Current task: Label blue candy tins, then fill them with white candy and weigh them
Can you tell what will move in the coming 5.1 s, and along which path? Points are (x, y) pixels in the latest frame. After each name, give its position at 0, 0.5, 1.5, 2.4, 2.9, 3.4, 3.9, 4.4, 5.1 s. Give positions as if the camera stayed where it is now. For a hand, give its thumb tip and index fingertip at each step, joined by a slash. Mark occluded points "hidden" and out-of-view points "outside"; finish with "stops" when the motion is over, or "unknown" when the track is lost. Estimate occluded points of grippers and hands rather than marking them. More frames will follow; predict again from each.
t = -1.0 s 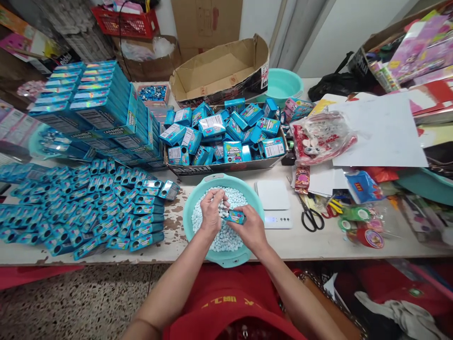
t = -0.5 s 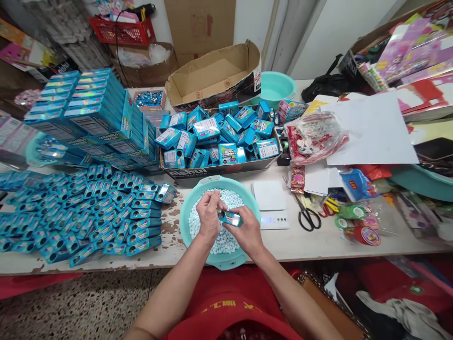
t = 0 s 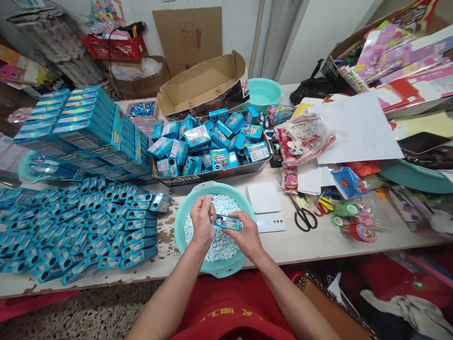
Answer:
blue candy tin: (228, 223) (228, 223) (268, 192) stops
blue candy tin: hidden hidden (223, 164) (234, 243) (242, 231) (227, 230) (226, 227) (224, 222) (243, 223)
left hand: (211, 195)/(213, 199) (218, 210)/(220, 215) (223, 174)/(212, 164) (212, 221)/(205, 212) (220, 211)/(218, 215) (212, 203)/(210, 205) (209, 196)/(211, 204) (211, 196)/(213, 202) (226, 206)/(225, 203)
right hand: (225, 226)/(228, 216) (227, 226)/(230, 218) (255, 195)/(264, 182) (230, 250)/(235, 234) (237, 235)/(243, 225) (223, 233)/(223, 223) (221, 229)/(221, 219) (221, 227)/(221, 217) (237, 227)/(242, 216)

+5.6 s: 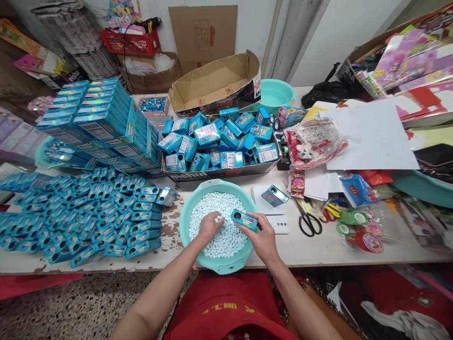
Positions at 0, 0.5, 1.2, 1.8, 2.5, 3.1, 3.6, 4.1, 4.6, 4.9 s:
blue candy tin: (275, 196) (275, 196) (275, 196) (275, 196) (275, 196) (275, 196) (275, 196) (273, 190) (238, 218) (234, 220)
blue candy tin: (245, 220) (228, 225) (230, 223) (232, 221) (236, 221) (239, 216) (284, 233) (271, 248) hidden hidden
left hand: (225, 218)/(222, 220) (212, 199)/(212, 204) (217, 196)/(217, 204) (222, 194)/(222, 203) (223, 206)/(226, 206) (233, 205)/(233, 202) (248, 196)/(251, 189) (271, 194)/(274, 187) (210, 196)/(226, 199) (214, 201)/(221, 206)
right hand: (241, 224)/(246, 214) (225, 229)/(225, 219) (226, 226)/(227, 216) (226, 224)/(227, 213) (232, 223)/(235, 214) (234, 220)/(240, 209) (286, 239)/(289, 228) (272, 252)/(277, 238) (241, 225)/(240, 213) (236, 227)/(235, 215)

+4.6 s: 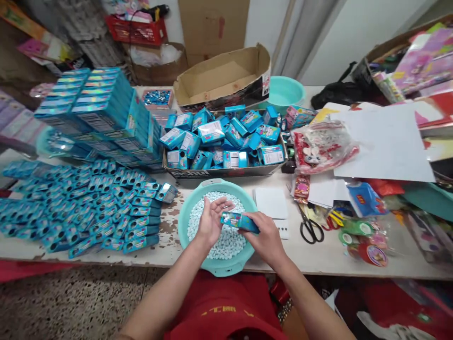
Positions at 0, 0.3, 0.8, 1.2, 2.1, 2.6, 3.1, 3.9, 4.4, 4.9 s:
blue candy tin: (238, 222) (234, 224) (239, 224) (275, 213) (278, 202) (278, 202) (281, 206) (254, 224) (235, 230) (163, 204)
left hand: (210, 197)/(227, 202) (214, 202)/(221, 208) (223, 207)/(225, 210) (230, 217)/(229, 212) (233, 212)/(232, 210) (266, 196)/(266, 189) (281, 211)/(284, 205) (217, 220)/(219, 223) (233, 235)/(238, 217) (166, 207)/(157, 202)
right hand: (240, 230)/(241, 218) (236, 231)/(235, 219) (240, 231)/(241, 220) (271, 219)/(277, 212) (296, 250)/(296, 248) (289, 259)/(288, 255) (294, 250)/(303, 237) (249, 231)/(255, 222) (230, 237)/(236, 224) (267, 262)/(272, 244)

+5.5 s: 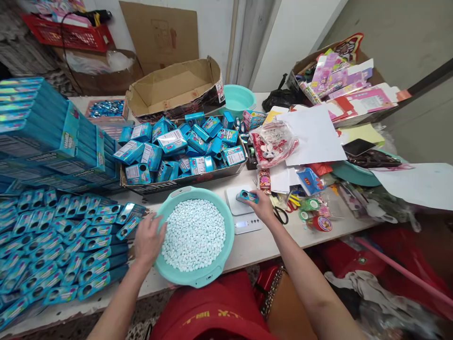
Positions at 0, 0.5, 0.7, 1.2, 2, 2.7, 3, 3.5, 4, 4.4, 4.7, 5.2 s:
blue candy tin: (248, 197) (248, 195) (248, 195) (249, 196) (203, 228) (248, 199) (247, 197) (247, 197) (247, 197) (247, 191) (233, 208) (220, 218)
left hand: (165, 222)/(163, 216) (212, 235)/(210, 234) (205, 224)/(201, 230) (191, 215)/(192, 223) (173, 198)/(181, 215) (187, 222)/(188, 220) (198, 205)/(199, 204) (220, 199)/(221, 199) (231, 200)/(232, 196) (246, 195)/(246, 187) (213, 194)/(222, 194) (201, 204)/(205, 204)
right hand: (245, 197)/(250, 193) (272, 210)/(275, 206) (271, 212)/(273, 209) (247, 198)/(253, 190) (197, 233)/(201, 223) (246, 199)/(252, 195) (262, 201)/(268, 196) (234, 158)/(240, 147) (227, 159)/(233, 145) (244, 172)/(249, 156) (239, 214)/(238, 205) (224, 223)/(223, 214)

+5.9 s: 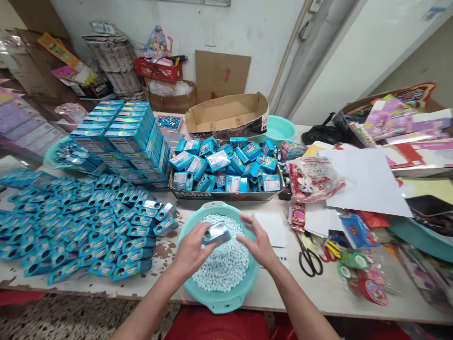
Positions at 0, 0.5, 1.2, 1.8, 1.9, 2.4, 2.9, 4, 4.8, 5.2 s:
blue candy tin: (216, 234) (162, 238) stops
blue candy tin: (270, 183) (270, 179) (254, 245) (240, 253) (236, 258) (232, 256) (231, 257) (231, 250) (251, 251) (247, 251)
left hand: (212, 241)/(214, 226) (161, 244)/(158, 238) (233, 258)/(224, 247) (223, 234)/(221, 235) (224, 233)/(221, 231) (224, 226)/(222, 229) (224, 224)/(223, 228) (225, 221)/(227, 232) (247, 265)/(246, 255) (222, 240)/(220, 246)
right hand: (241, 229)/(244, 214) (261, 182)/(265, 176) (252, 241)/(258, 235) (236, 257)/(241, 249) (231, 261)/(235, 252) (226, 260)/(230, 249) (225, 259)/(230, 250) (223, 254)/(228, 244) (246, 257)/(253, 245) (241, 255)/(248, 246)

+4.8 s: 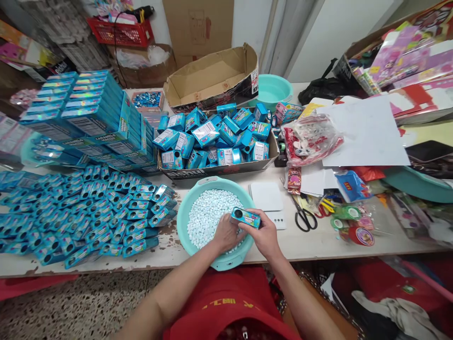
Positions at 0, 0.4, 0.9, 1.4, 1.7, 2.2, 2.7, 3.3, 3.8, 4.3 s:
blue candy tin: (246, 218) (242, 219) (224, 224) (226, 224) (225, 225) (227, 223) (228, 220) (271, 195) stops
left hand: (244, 231)/(244, 222) (219, 213)/(217, 218) (209, 197)/(209, 202) (212, 194)/(212, 205) (214, 194)/(214, 202) (212, 190)/(212, 198) (205, 189)/(208, 195) (225, 226)/(224, 227) (210, 202)/(211, 210) (210, 204)/(210, 212)
right hand: (240, 224)/(246, 213) (236, 223)/(242, 214) (217, 228)/(222, 218) (218, 228)/(223, 218) (219, 228)/(223, 218) (219, 226)/(225, 216) (223, 225)/(228, 214) (270, 194)/(277, 189) (292, 214)/(292, 213) (280, 199)/(288, 193)

